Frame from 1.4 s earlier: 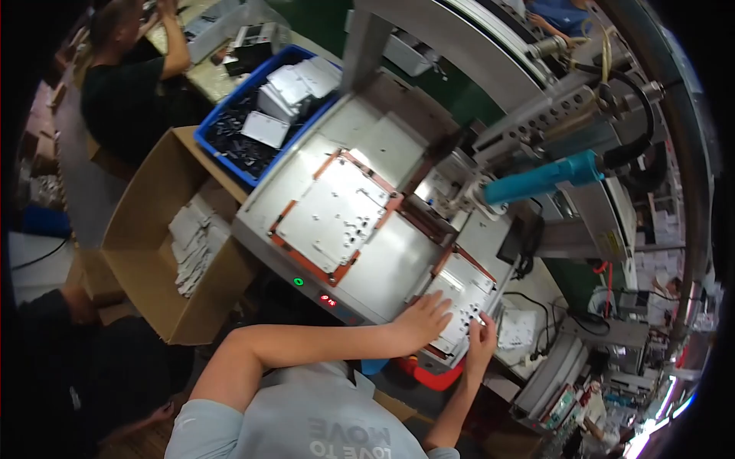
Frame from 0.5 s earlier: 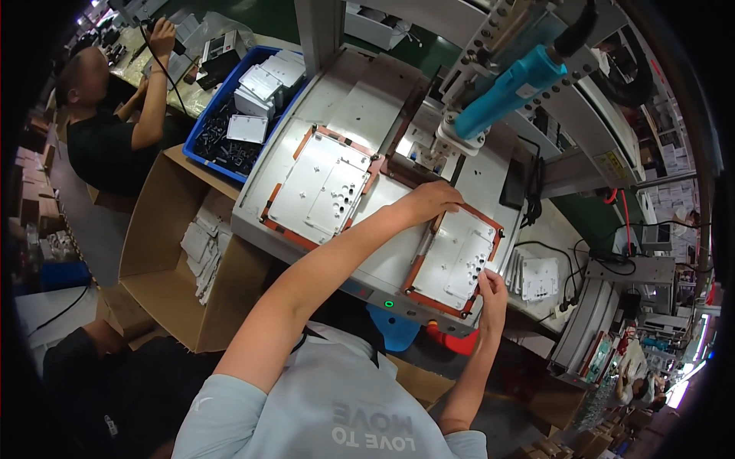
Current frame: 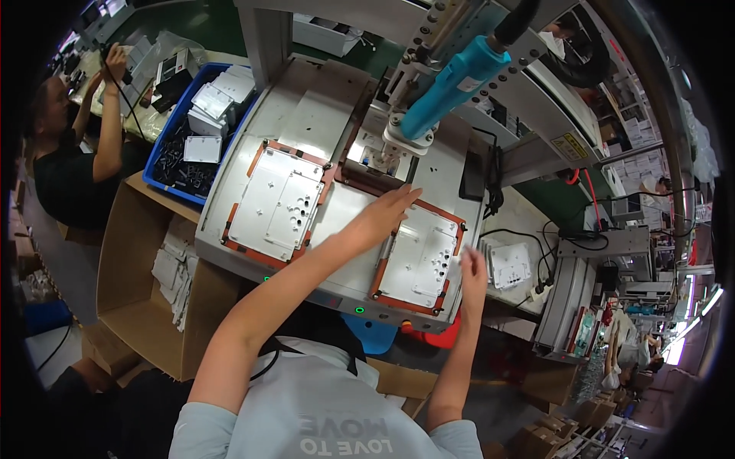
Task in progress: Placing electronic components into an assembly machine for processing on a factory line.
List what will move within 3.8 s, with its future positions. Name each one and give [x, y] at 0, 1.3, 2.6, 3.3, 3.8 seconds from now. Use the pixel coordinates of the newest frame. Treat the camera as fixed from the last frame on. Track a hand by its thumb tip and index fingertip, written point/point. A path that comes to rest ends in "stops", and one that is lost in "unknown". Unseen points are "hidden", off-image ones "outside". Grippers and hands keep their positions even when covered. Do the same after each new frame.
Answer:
white ribbed plastic panel: [420, 257] [434, 249] [426, 223] stops
left hand: [407, 217]/[415, 201] [420, 296]/[436, 269] [217, 321]/[219, 319] [203, 318]/[192, 309] [196, 310]/[190, 306]
right hand: [465, 255]/[466, 247] [443, 308]/[447, 302] [329, 254]/[342, 245] [366, 172]/[376, 178] [297, 222]/[329, 206]

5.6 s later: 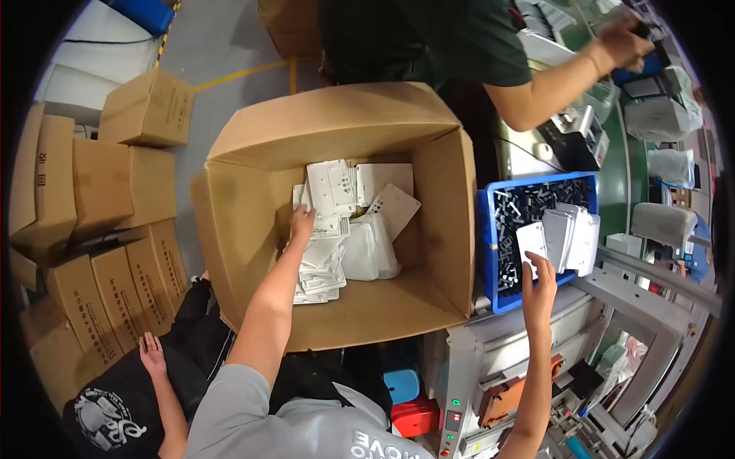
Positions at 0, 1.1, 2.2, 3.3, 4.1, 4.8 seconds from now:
white ribbed plastic panel: [330, 188] [385, 270] [421, 277] [388, 245] [461, 341] [473, 429]
small white cover plate: [532, 247] [532, 247] [532, 247] [529, 237] [507, 402] hidden
black button strip: hidden hidden [480, 301] [428, 253] [482, 388] [504, 458]
left hand: [313, 210]/[304, 207] [363, 274]/[384, 284] [415, 330]/[418, 314] [373, 250]/[377, 221] [479, 362]/[494, 334] [478, 448]/outside
right hand: [525, 266]/[527, 256] [507, 222]/[514, 203] [482, 312]/[493, 303] [516, 250]/[530, 242] [488, 378]/[544, 367] [491, 458]/[509, 446]

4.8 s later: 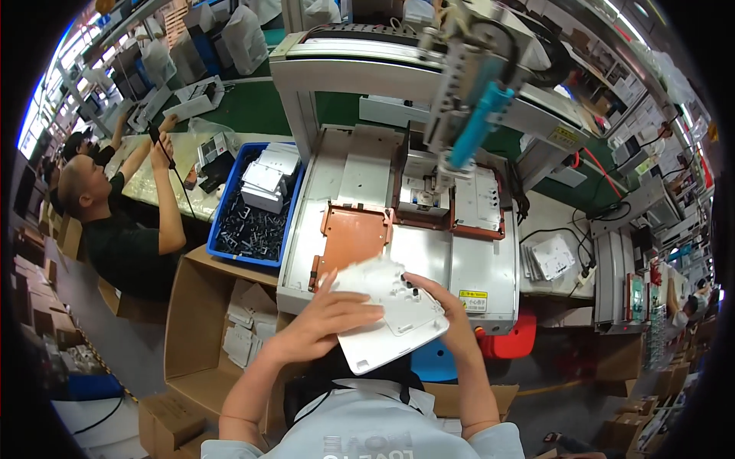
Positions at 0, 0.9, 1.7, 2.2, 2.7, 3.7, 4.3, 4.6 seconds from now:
white ribbed plastic panel: [388, 313] [352, 248] [355, 248] [348, 248] [359, 196] stops
white ribbed plastic panel: hidden hidden hidden hidden hidden [252, 358] [256, 352] [238, 349]
black button strip: [411, 291] [374, 249] [374, 249] [374, 249] hidden hidden hidden hidden
left hand: [341, 328]/[376, 316] [352, 285]/[368, 261] [358, 302]/[364, 265] [339, 291]/[346, 263] [261, 375]/[257, 373] [259, 358]/[252, 369] [255, 359]/[249, 370] [235, 356]/[237, 356]
right hand: [414, 307]/[409, 277] [393, 253]/[397, 240] [379, 301]/[390, 298] [369, 310]/[377, 302] [353, 323]/[358, 332] [270, 207]/[269, 199] [254, 241]/[258, 238] [260, 232]/[263, 228]

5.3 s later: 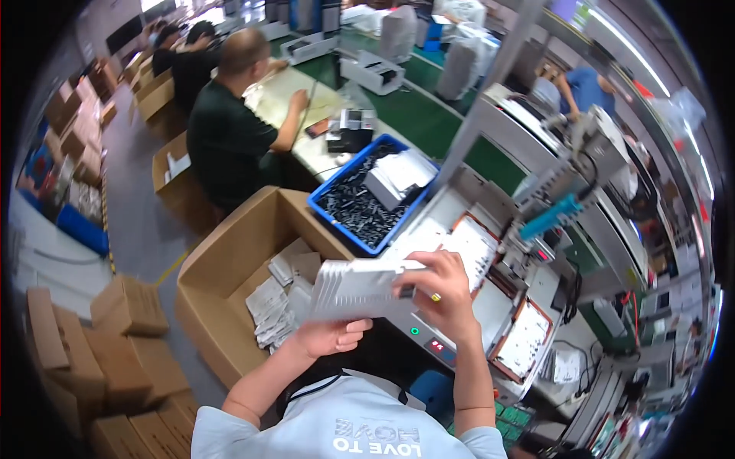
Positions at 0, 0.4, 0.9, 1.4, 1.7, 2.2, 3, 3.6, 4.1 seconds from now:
white ribbed plastic panel: [359, 289] [398, 278] [372, 267] [312, 260] [298, 268] [298, 262] [451, 331] [470, 352] [472, 352]
small white cover plate: hidden hidden hidden [405, 163] [407, 168] [391, 152] [489, 340] [508, 364] [512, 362]
black button strip: [405, 291] [449, 278] [407, 257] [333, 253] [314, 259] [317, 254] hidden hidden hidden
left hand: [338, 295]/[373, 309] [389, 301]/[390, 287] [363, 290]/[369, 279] [297, 275]/[305, 267] [283, 280]/[290, 273] [283, 268]/[290, 261] [440, 324]/[440, 305] [473, 352]/[466, 336] [474, 343]/[467, 332]
right hand: [412, 295]/[403, 284] [439, 286]/[435, 284] [409, 265]/[416, 243] [371, 220]/[374, 214] [398, 187]/[409, 177] [410, 169]/[410, 163] [465, 331]/[488, 321] [521, 374]/[524, 373] [537, 332]/[539, 334]

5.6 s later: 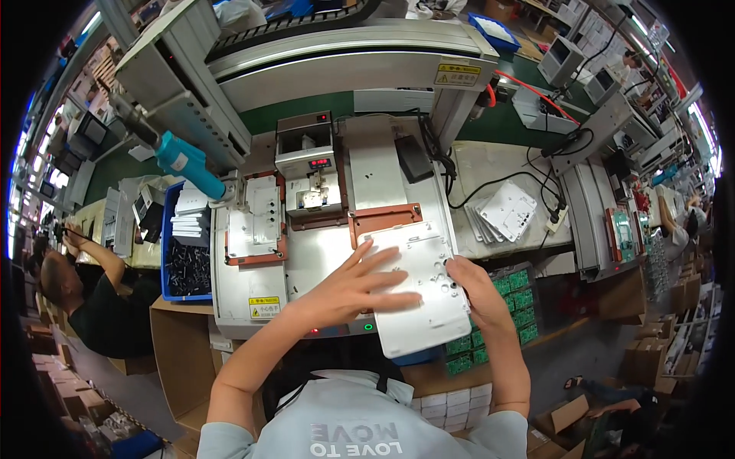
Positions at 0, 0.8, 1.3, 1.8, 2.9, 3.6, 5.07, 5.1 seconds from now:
white ribbed plastic panel: [413, 289] [391, 257] [393, 257] [396, 258] [383, 210] stops
white ribbed plastic panel: hidden hidden hidden hidden [253, 369] [251, 366] [166, 373] [167, 373]
black button strip: [449, 283] [415, 253] [415, 253] hidden hidden hidden hidden hidden
left hand: [370, 294]/[412, 297] [400, 285]/[396, 251] [401, 285]/[397, 249] [376, 294]/[378, 270] [254, 386]/[257, 391] [251, 382]/[252, 386] [179, 388]/[170, 374] [179, 388]/[171, 374]
right hand: [457, 257]/[436, 258] [428, 237]/[432, 233] [428, 222]/[429, 218] [436, 300]/[435, 294] [218, 350]/[219, 346] [206, 270]/[208, 260] [163, 352]/[153, 344] [163, 352]/[154, 343]

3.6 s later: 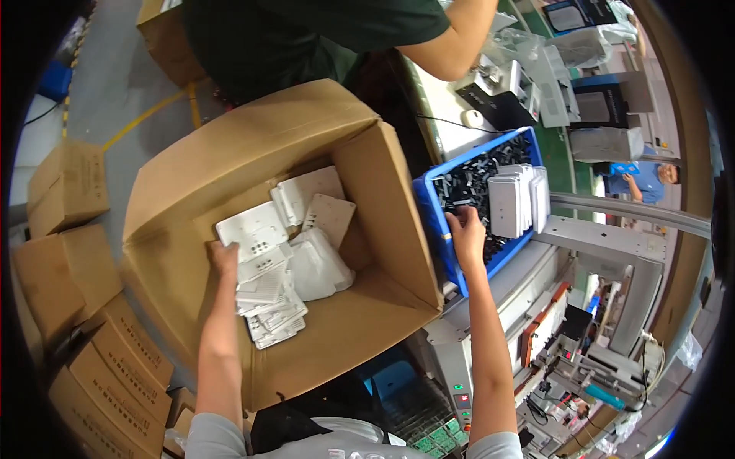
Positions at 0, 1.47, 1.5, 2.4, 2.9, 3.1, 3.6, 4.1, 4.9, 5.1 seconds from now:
white ribbed plastic panel: [253, 233] [459, 406] [460, 405] [303, 319] [313, 316] [312, 315] [388, 352] [467, 422] [492, 427] [508, 423]
small white cover plate: hidden [505, 207] [505, 207] [505, 207] [498, 191] [503, 188] [460, 406] [476, 450] [494, 445] hidden
black button strip: hidden [514, 393] [514, 391] [337, 303] [346, 305] [345, 306] hidden hidden hidden hidden
left hand: [231, 243]/[224, 243] [446, 431]/[450, 402] [446, 430]/[449, 402] [293, 338]/[288, 305] [302, 334]/[298, 301] [298, 332]/[294, 301] [382, 361]/[384, 327] [470, 417]/[466, 391] [514, 392]/[488, 398] [514, 415]/[494, 411]
right hand: [449, 213]/[458, 210] [510, 396]/[527, 387] [508, 394]/[526, 386] [498, 211]/[507, 207] [485, 204]/[510, 196] [485, 207]/[512, 194] [468, 366]/[476, 345] [477, 436]/[486, 430] [487, 452]/[502, 447] [493, 443]/[500, 437]

